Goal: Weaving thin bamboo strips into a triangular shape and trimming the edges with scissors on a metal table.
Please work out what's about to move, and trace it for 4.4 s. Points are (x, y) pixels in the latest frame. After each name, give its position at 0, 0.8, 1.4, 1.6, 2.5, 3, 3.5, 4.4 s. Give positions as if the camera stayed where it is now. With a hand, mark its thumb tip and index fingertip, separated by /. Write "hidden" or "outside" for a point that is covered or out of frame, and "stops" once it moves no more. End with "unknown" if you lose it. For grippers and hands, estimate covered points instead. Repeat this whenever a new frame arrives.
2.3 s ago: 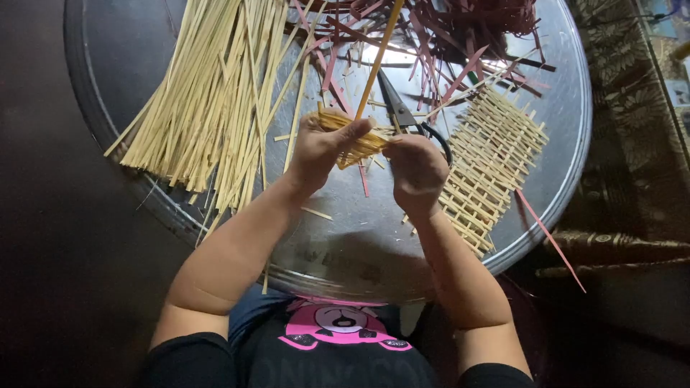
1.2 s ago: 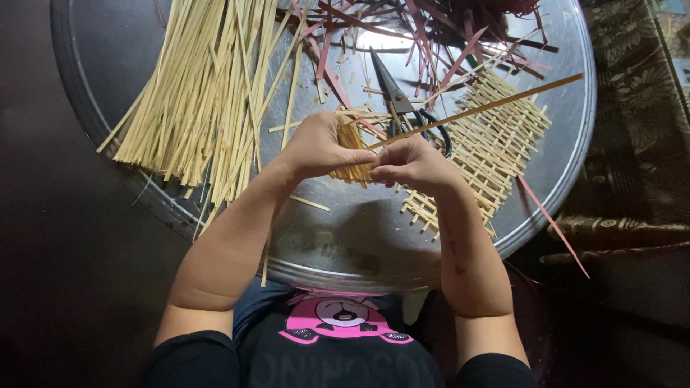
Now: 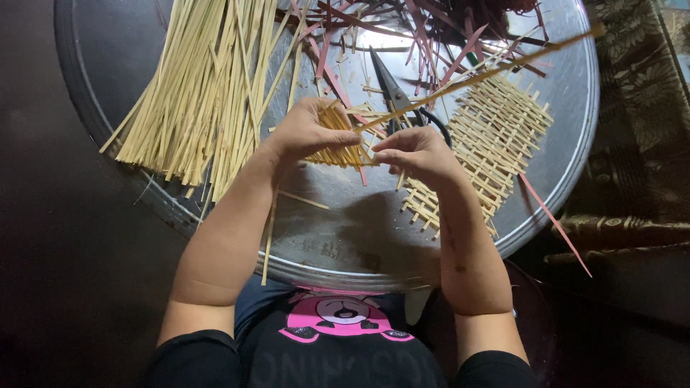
triangular woven bamboo piece: (336, 140) (322, 114) (304, 97) (306, 94) (331, 115) (326, 158) stops
short bamboo strip: hidden hidden hidden hidden (385, 95) (369, 144) (367, 150) (377, 154)
left hand: (363, 145)/(351, 134) (320, 83)/(318, 84) (293, 63)/(286, 61) (291, 61)/(285, 59) (314, 86)/(313, 75) (341, 140)/(348, 117) (342, 137)/(345, 121) (345, 137)/(351, 126)
right hand: (374, 157)/(373, 147) (394, 121)/(392, 115) (394, 106)/(390, 105) (365, 109)/(374, 110) (390, 85)/(386, 82) (365, 153)/(367, 142) (364, 155)/(365, 145) (372, 150)/(372, 142)

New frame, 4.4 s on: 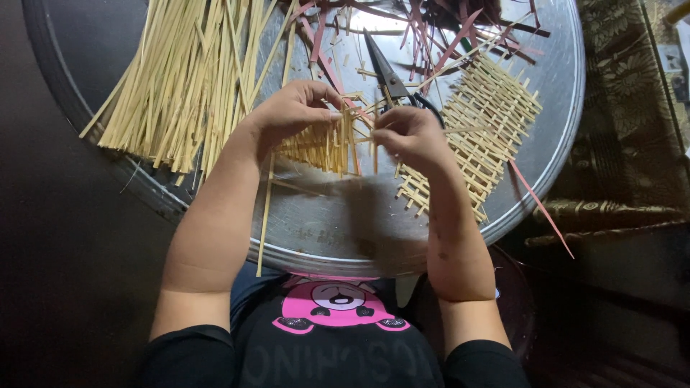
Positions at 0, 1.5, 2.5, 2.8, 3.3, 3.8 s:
triangular woven bamboo piece: (321, 143) (332, 137) (334, 142) (337, 143) (333, 143) (331, 140)
short bamboo strip: (375, 140) (363, 131) (369, 138) (365, 141) (357, 142) (355, 141)
right hand: (370, 135)/(370, 128) (368, 131)/(363, 119) (365, 138)/(364, 136) (359, 142)/(361, 139) (349, 146)/(352, 141) (347, 144)/(351, 134)

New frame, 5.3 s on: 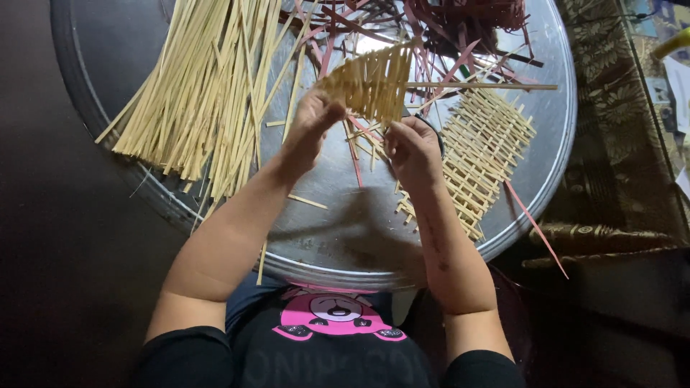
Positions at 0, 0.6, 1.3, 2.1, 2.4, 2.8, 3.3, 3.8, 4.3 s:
triangular woven bamboo piece: (372, 84) (344, 97) (345, 108) (343, 125) (350, 116) (403, 86) (412, 85) (405, 94) (404, 96)
left hand: (350, 103)/(347, 97) (353, 100)/(384, 113) (344, 120)/(356, 112) (348, 141)/(339, 139) (355, 124)/(356, 122) (369, 115)/(374, 105) (389, 138)/(393, 127) (386, 125)/(391, 123) (378, 120)/(383, 120)
right hand: (392, 123)/(393, 128) (365, 139)/(366, 140) (380, 138)/(381, 123) (351, 148)/(353, 148) (348, 134)/(352, 137) (398, 103)/(401, 110) (405, 105)/(406, 112) (393, 120)/(394, 122) (387, 120)/(391, 120)

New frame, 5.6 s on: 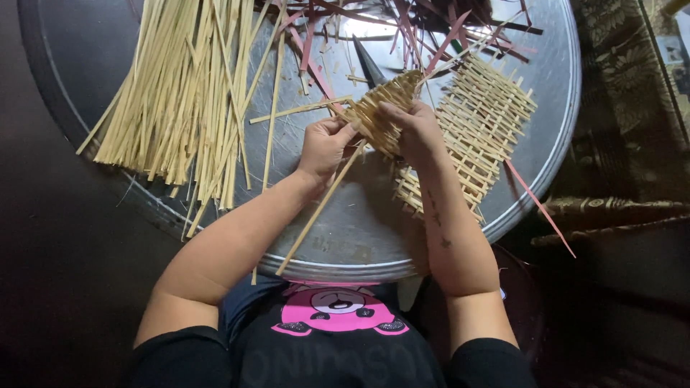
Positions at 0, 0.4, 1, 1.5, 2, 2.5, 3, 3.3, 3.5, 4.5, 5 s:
triangular woven bamboo piece: (383, 111) (381, 112) (384, 112) (348, 82) (232, 55) (226, 51) (285, 60) (343, 109) (351, 117) (351, 132) (359, 136)
black scissors: (373, 73) (373, 73) (373, 73) (390, 101) (273, 44) (270, 44) (390, 82) (422, 135) (403, 142) (417, 116) (435, 119)
left hand: (364, 118)/(366, 121) (359, 115)/(362, 119) (363, 117)/(363, 125) (327, 93)/(326, 100) (216, 85)/(218, 74) (212, 80)/(211, 70) (267, 66)/(269, 77) (326, 114)/(330, 121) (334, 123)/(339, 130) (323, 135)/(337, 132) (333, 139)/(344, 132)
right hand: (379, 103)/(381, 104) (375, 102)/(380, 102) (372, 107)/(379, 105) (390, 119)/(397, 111) (294, 99)/(282, 93) (288, 78)/(284, 73) (395, 121)/(406, 91) (422, 168)/(432, 153) (403, 179)/(414, 150) (437, 154)/(471, 98) (451, 155)/(488, 93)

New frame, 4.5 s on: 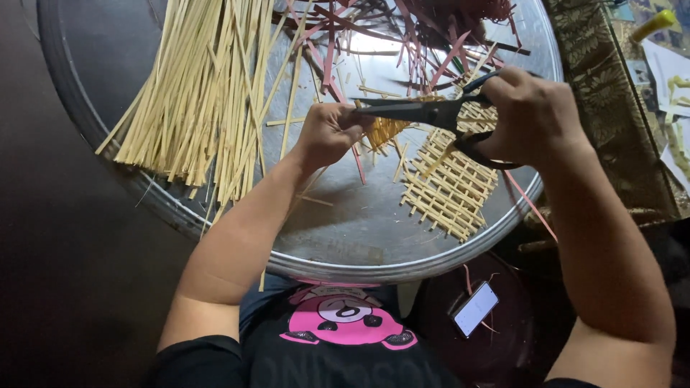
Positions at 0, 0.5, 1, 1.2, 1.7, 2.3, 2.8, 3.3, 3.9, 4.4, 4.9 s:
triangular woven bamboo piece: (388, 125) (393, 130) (399, 141) (403, 143) (408, 149) (411, 154) (416, 154) (418, 157) (420, 159) (417, 157) (415, 156)
black scissors: (444, 113) (461, 115) (467, 123) (468, 125) (469, 125) (472, 129) (465, 129) (466, 127) (466, 131) (461, 128) (460, 129)
left hand: (362, 128)/(375, 125) (369, 132)/(379, 126) (381, 139)/(381, 142) (382, 142)/(381, 146) (387, 149)/(388, 149) (385, 152)/(392, 153) (387, 153)/(389, 151) (388, 157)/(392, 154) (388, 158)/(392, 154) (386, 153)/(390, 152) (382, 154)/(393, 145)
right hand: (461, 147)/(494, 97) (476, 147)/(509, 93) (487, 145)/(518, 103) (494, 146)/(522, 107) (496, 144)/(520, 102) (499, 129)/(524, 113) (485, 158)/(518, 110) (503, 113)/(517, 105) (480, 153)/(511, 106) (502, 117)/(516, 109) (495, 123)/(511, 118)

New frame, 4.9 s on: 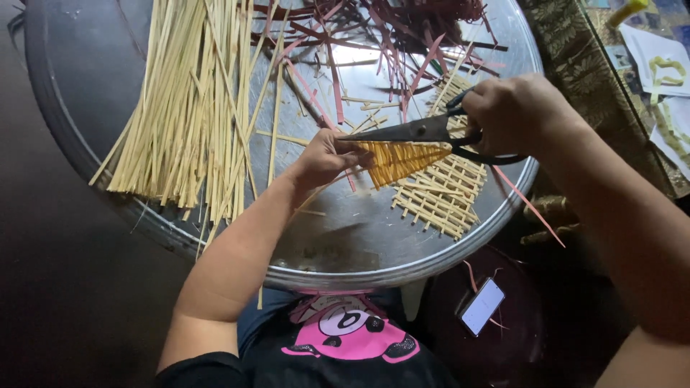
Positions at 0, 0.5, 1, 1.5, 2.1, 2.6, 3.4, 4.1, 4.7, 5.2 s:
triangular woven bamboo piece: (397, 158) (357, 91) (368, 83) (379, 105) (370, 111) (366, 101) (347, 84) (322, 73) (347, 87) (353, 88)
black scissors: (431, 129) (425, 80) (413, 92) stops
left hand: (365, 160)/(375, 150) (334, 101)/(339, 100) (344, 99)/(350, 102) (361, 134)/(353, 97) (358, 144)/(361, 111) (358, 133)/(355, 101) (346, 116)/(341, 92) (325, 102)/(314, 83) (347, 125)/(336, 97) (333, 110)/(327, 89)
right hand: (472, 120)/(486, 114) (426, 119)/(445, 103) (383, 112)/(397, 80) (395, 123)/(398, 105) (395, 123)/(400, 88) (372, 140)/(382, 118) (412, 118)/(423, 89) (403, 142)/(409, 136) (367, 135)/(361, 137) (367, 138)/(365, 132)

